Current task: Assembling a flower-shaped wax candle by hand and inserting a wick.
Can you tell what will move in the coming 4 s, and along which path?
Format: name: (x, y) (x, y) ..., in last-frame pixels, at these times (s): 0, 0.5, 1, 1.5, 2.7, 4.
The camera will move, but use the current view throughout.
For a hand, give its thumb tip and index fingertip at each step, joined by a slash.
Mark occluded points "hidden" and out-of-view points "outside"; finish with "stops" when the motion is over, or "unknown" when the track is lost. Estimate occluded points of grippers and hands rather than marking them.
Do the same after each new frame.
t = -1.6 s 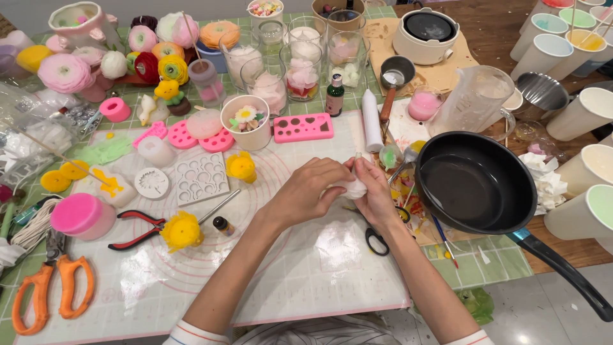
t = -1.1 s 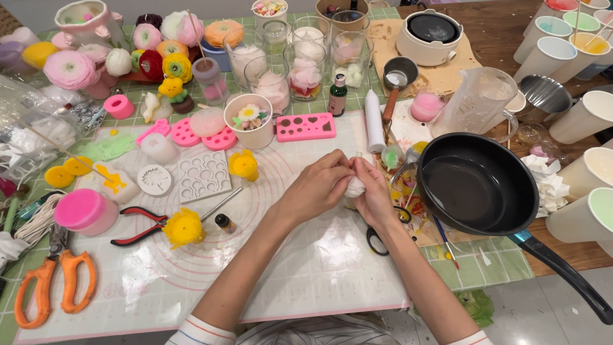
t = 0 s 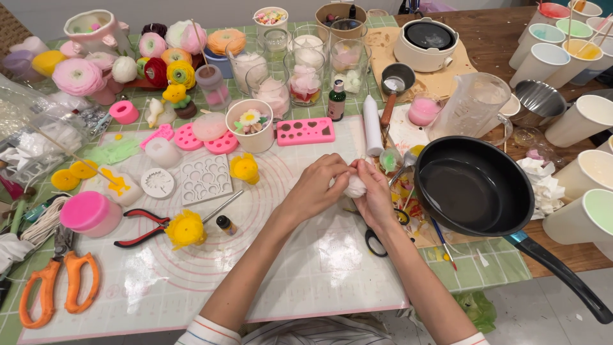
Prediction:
right hand: (364, 162)/(352, 166) (365, 161)/(352, 166) (371, 159)/(357, 162) (371, 160)/(358, 163) (377, 160)/(361, 159) (361, 163)/(345, 154)

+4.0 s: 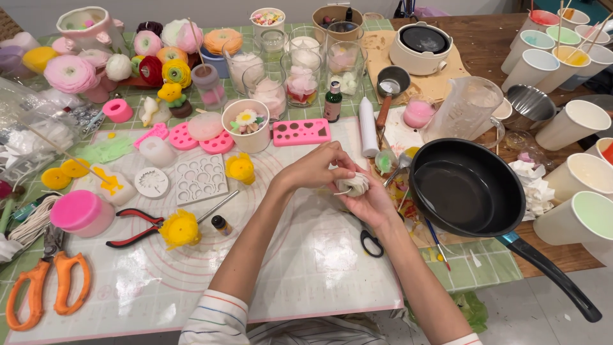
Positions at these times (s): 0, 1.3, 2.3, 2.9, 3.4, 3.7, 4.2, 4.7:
thin white wax petal: hidden hidden hidden hidden (459, 173) (453, 167) (444, 157) (435, 148)
left hand: (352, 177)/(352, 175) (344, 162)/(347, 163) (344, 156)/(344, 153) (288, 182)/(285, 177) (457, 166)/(462, 161) (446, 175)/(453, 174) (447, 178)/(455, 179) (428, 143)/(438, 133)
right hand: (357, 166)/(342, 157) (357, 166)/(330, 167) (367, 163)/(340, 161) (358, 167)/(346, 161) (354, 169)/(343, 172) (356, 167)/(344, 171) (361, 165)/(348, 167) (369, 165)/(358, 161)

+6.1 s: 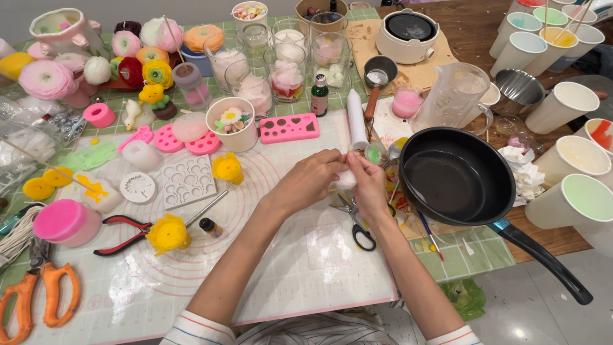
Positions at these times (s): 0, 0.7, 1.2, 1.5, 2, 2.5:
white wax flower candle: (346, 178) (347, 178) (346, 178) (335, 173) (298, 174) (301, 172)
thin white wax petal: (345, 177) (347, 177) (338, 175) (332, 173) (292, 173) (294, 171)
left hand: (329, 178)/(346, 167) (336, 177)/(349, 166) (335, 177)/(346, 167) (318, 171)/(332, 162) (276, 163)/(290, 153) (277, 170)/(285, 156)
right hand: (354, 155)/(341, 157) (357, 155)/(344, 155) (353, 156)/(341, 154) (347, 151)/(333, 150) (317, 155)/(302, 157) (319, 150)/(302, 148)

